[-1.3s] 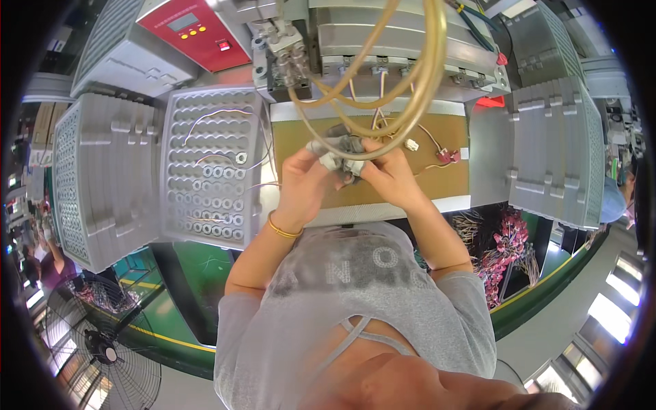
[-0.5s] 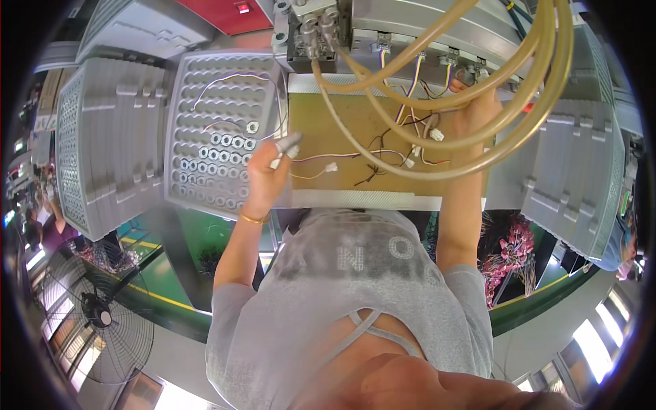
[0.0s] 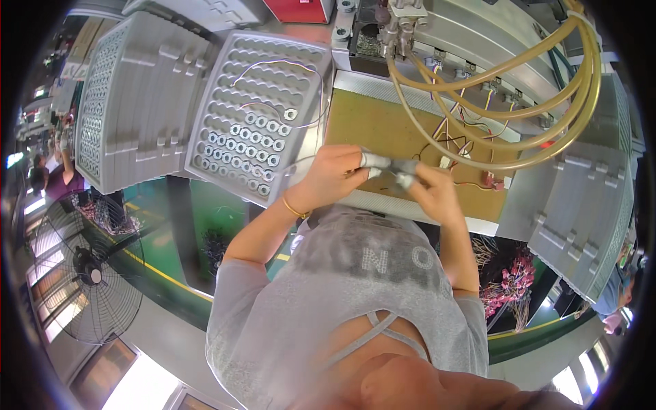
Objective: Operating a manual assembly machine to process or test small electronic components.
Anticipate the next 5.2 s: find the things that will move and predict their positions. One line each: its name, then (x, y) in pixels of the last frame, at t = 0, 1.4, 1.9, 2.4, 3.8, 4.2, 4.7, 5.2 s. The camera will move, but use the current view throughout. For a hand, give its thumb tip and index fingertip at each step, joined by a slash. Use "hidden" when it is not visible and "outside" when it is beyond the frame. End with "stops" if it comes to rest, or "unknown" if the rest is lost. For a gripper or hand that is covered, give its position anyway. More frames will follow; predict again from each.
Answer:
wire harness with connector: (395, 171) (380, 157) (376, 155) (389, 154) (483, 171) (516, 163) (528, 151) (528, 151)
small round metal part: hidden hidden (226, 122) (370, 147) (485, 150) (539, 128) (544, 120) (544, 120)
left hand: (366, 170)/(379, 160) (352, 156)/(362, 139) (251, 122)/(235, 117) (360, 156)/(365, 129) (404, 160)/(418, 133) (389, 154)/(396, 137) (392, 156)/(399, 141) (380, 151)/(387, 139)
right hand: (408, 181)/(407, 167) (411, 166)/(409, 144) (387, 151)/(375, 144) (388, 158)/(390, 152) (470, 143)/(470, 141) (527, 132)/(521, 133) (540, 134)/(533, 138) (555, 127)/(561, 123)

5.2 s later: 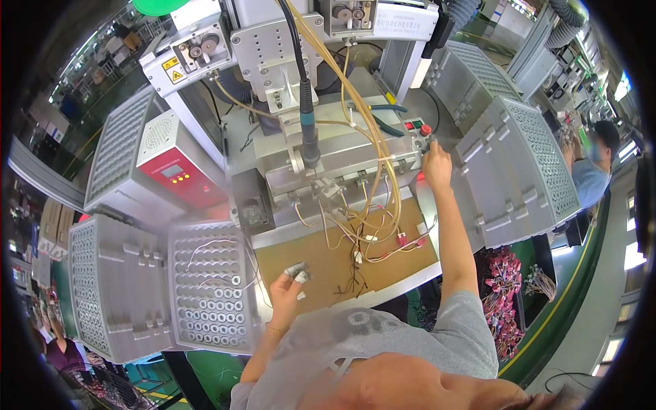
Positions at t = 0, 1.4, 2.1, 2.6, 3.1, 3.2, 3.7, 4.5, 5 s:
green-handled cutting pliers: (383, 116) (383, 116) (383, 116) (383, 116) (383, 116) (383, 116) (373, 112) (377, 113) (365, 87)
thin yellow solder feed tube: (343, 87) (343, 87) (343, 87) (309, 89) (281, 93) (271, 103) (251, 109) (257, 117) (280, 146)
left hand: (304, 276)/(305, 266) (308, 280)/(309, 273) (282, 268)/(277, 253) (390, 80)/(390, 46) (280, 57)/(256, 58) (272, 60)/(254, 64) (250, 70)/(246, 77) (254, 72)/(251, 79) (268, 102)/(264, 101)
right hand: (429, 152)/(431, 144) (426, 138)/(426, 129) (385, 2)/(368, 16) (359, 38)/(364, 40) (358, 124)/(364, 104) (362, 121)/(368, 105) (365, 120)/(371, 109) (369, 121)/(377, 107) (361, 102)/(358, 82)

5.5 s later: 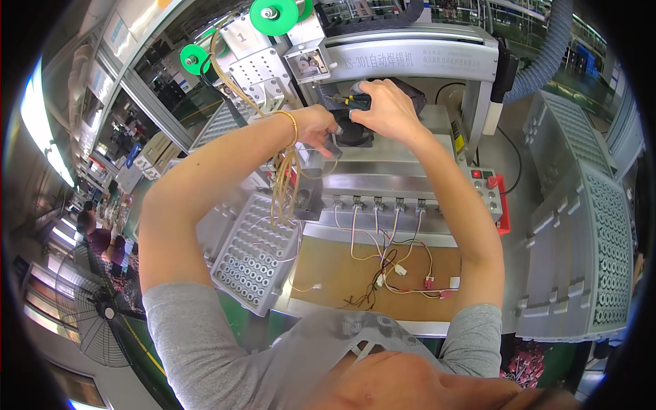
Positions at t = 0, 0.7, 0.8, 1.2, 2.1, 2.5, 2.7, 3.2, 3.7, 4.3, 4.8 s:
green-handled cutting pliers: (355, 101) (423, 134) (431, 143) (432, 145) stops
thin yellow solder feed tube: (334, 166) (348, 162) (356, 161) (355, 157) (343, 138) (343, 137) (343, 137) (343, 138) (339, 131) (331, 131) (318, 128)
left hand: (335, 130)/(334, 130) (352, 137)/(354, 142) (362, 133)/(365, 137) (365, 148)/(365, 147) (338, 116)/(336, 117) (336, 112)/(337, 114) (335, 111)/(336, 112) (335, 109)/(334, 111) (331, 102)/(329, 102) (327, 95)/(324, 96) (322, 89)/(321, 96)
right hand: (359, 114)/(362, 92) (418, 144)/(423, 130) (428, 150)/(432, 138) (413, 119)/(408, 110) (502, 225)/(506, 207) (500, 217)/(502, 204) (502, 216)/(504, 206) (502, 215)/(503, 206) (472, 204)/(475, 193) (331, 122)/(329, 124) (330, 104)/(327, 107)

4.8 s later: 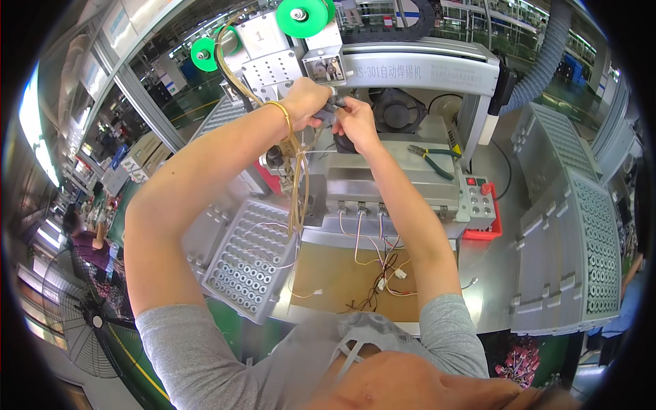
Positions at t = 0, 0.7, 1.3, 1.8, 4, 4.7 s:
thin yellow solder feed tube: (319, 133) (333, 122) stops
left hand: (334, 95)/(332, 101) (290, 88)/(279, 90) (219, 96)/(224, 98) (205, 94)/(208, 91) (252, 330)/(251, 331) (238, 319)/(245, 327)
right hand: (338, 110)/(336, 113) (366, 65)/(359, 74) (491, 185)/(495, 184) (476, 205)/(478, 197) (486, 203)/(493, 195) (482, 204)/(492, 189)

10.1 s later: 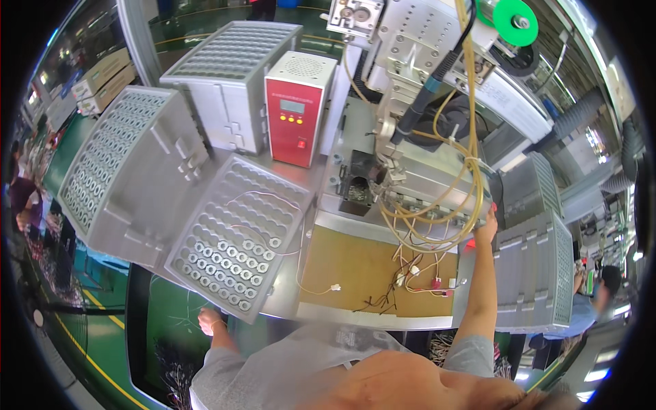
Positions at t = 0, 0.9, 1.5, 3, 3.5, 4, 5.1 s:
right hand: (477, 213)/(482, 208) (479, 218)/(484, 210) (478, 220)/(488, 209) (493, 216)/(487, 210) (491, 217)/(487, 211) (490, 218)/(489, 211) (483, 220)/(485, 211)

